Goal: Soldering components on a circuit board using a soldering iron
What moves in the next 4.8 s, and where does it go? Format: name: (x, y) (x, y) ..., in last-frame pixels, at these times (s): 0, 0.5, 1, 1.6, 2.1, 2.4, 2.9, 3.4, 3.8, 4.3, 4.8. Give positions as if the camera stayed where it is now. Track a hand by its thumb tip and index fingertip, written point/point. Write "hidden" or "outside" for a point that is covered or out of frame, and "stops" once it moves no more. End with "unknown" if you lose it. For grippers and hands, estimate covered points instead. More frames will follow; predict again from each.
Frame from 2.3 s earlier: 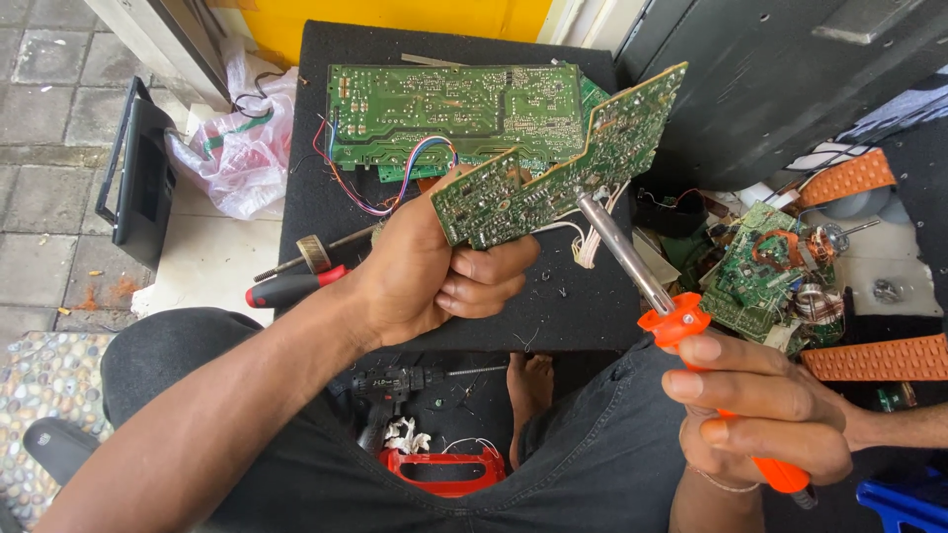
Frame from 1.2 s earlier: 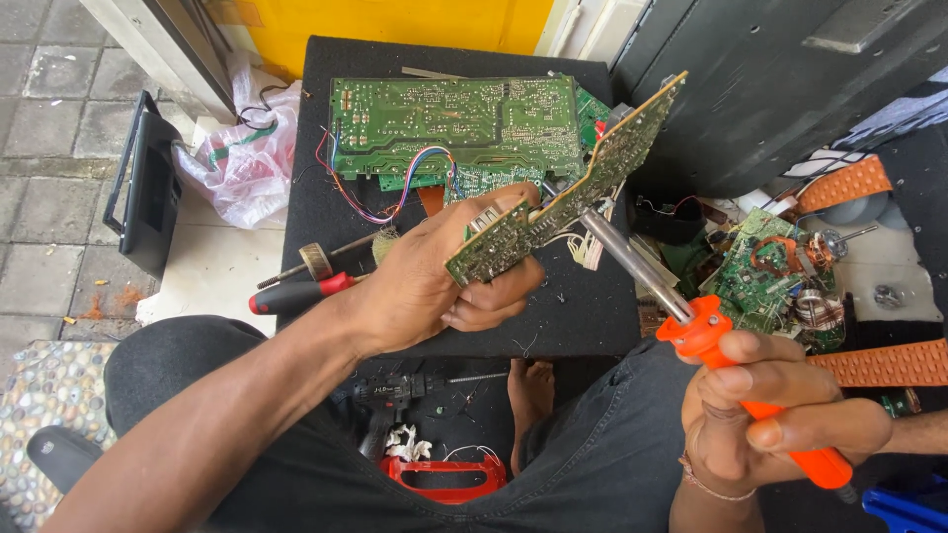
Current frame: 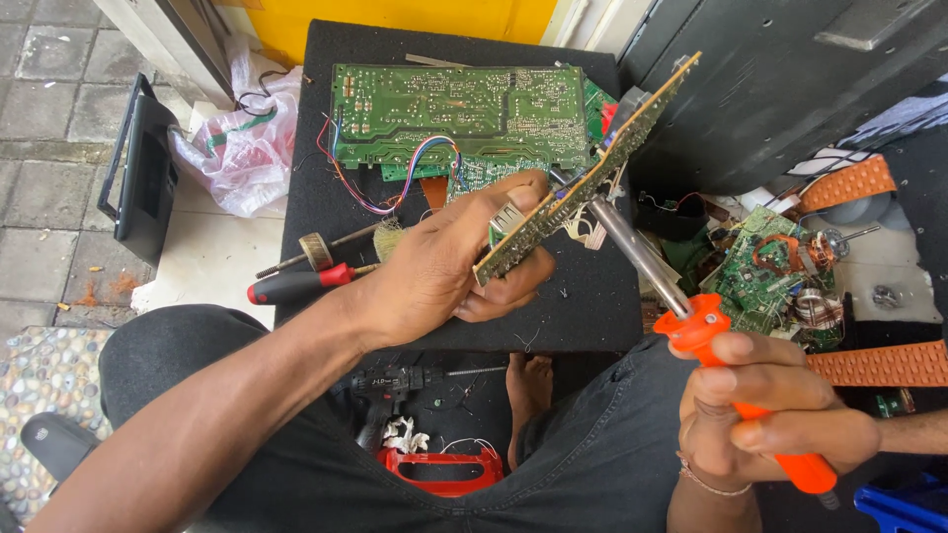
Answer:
notched green circuit board with white wires: (582, 187) (586, 194) (572, 177) (577, 183) (568, 179) (572, 183) (567, 184) (558, 174) stops
orange-handled soldering iron: (702, 333) (717, 337) (735, 335) (707, 333) (681, 335) (676, 336) (675, 335) (655, 323) (646, 326) (648, 319) (665, 311)
left hand: (534, 193)/(514, 241) (539, 197)/(513, 248) (519, 177)/(474, 266) (516, 177)/(478, 271) (513, 177)/(477, 266) (523, 191)/(486, 268) (511, 192)/(480, 257) (495, 164)/(476, 257) (495, 165)/(476, 258) (502, 179)/(475, 256) (505, 190)/(473, 254)
right hand: (720, 380)/(776, 428) (726, 374)/(807, 411) (757, 373)/(813, 400) (719, 375)/(779, 383) (672, 382)/(731, 405) (664, 374)/(736, 427) (683, 382)/(728, 430) (660, 399)/(680, 410) (649, 403)/(668, 412) (654, 395)/(669, 405) (677, 376)/(716, 390)

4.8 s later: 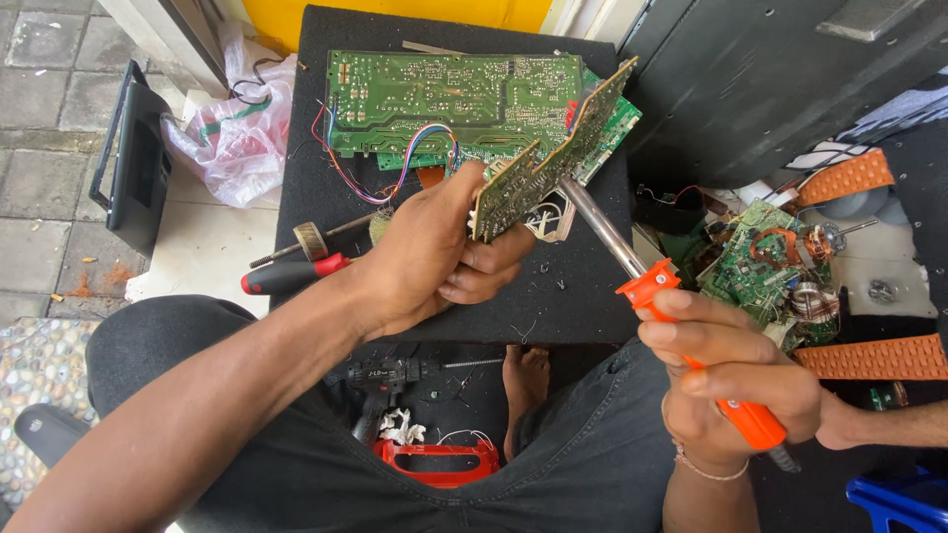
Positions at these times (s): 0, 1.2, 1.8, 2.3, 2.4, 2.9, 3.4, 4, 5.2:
notched green circuit board with white wires: (555, 166) (559, 162) (555, 159) (562, 164) (562, 164) (563, 172) (565, 189) (563, 189) (569, 181)
orange-handled soldering iron: (664, 302) (685, 317) (677, 323) (675, 322) (673, 321) (667, 323) (677, 328) (678, 322) (687, 314)
left hand: (503, 178)/(471, 243) (497, 157)/(454, 234) (495, 147)/(452, 227) (503, 161)/(479, 220) (504, 171)/(469, 225) (503, 180)/(460, 236) (504, 173)/(454, 248) (494, 161)/(457, 250) (505, 174)/(470, 245)
right hand: (675, 366)/(714, 381) (694, 378)/(752, 409) (688, 385)/(727, 417) (672, 375)/(729, 418) (667, 371)/(727, 418) (666, 384)/(707, 418) (710, 456)/(727, 428) (752, 414)/(729, 425) (762, 469)/(736, 422)

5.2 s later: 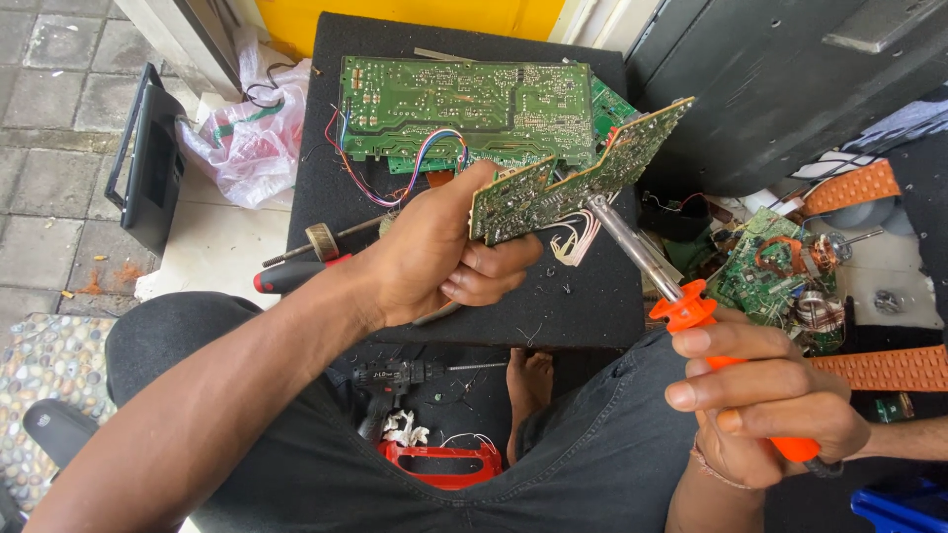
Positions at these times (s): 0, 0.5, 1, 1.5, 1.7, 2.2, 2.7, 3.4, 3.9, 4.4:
notched green circuit board with white wires: (579, 187) (577, 200) (574, 200) (571, 197) (575, 192) (576, 182) (547, 154) (569, 172) stops
orange-handled soldering iron: (693, 318) (699, 322) (696, 325) (677, 329) (672, 332) (651, 330) (671, 308) (651, 330) (643, 333) (637, 333)
left hand: (517, 178)/(481, 247) (518, 198)/(471, 262) (521, 202)/(472, 261) (514, 211)/(474, 263) (520, 213)/(481, 261) (524, 190)/(480, 251) (500, 161)/(452, 229) (512, 162)/(473, 250) (514, 165)/(469, 248) (508, 160)/(471, 251)
right hand: (767, 472)/(742, 426) (742, 400)/(754, 423) (767, 410)/(749, 425) (746, 459)/(697, 428) (713, 446)/(663, 418) (661, 417)/(633, 421) (683, 413)/(679, 422) (648, 423)/(651, 434) (640, 422)/(636, 440) (625, 419)/(630, 441)

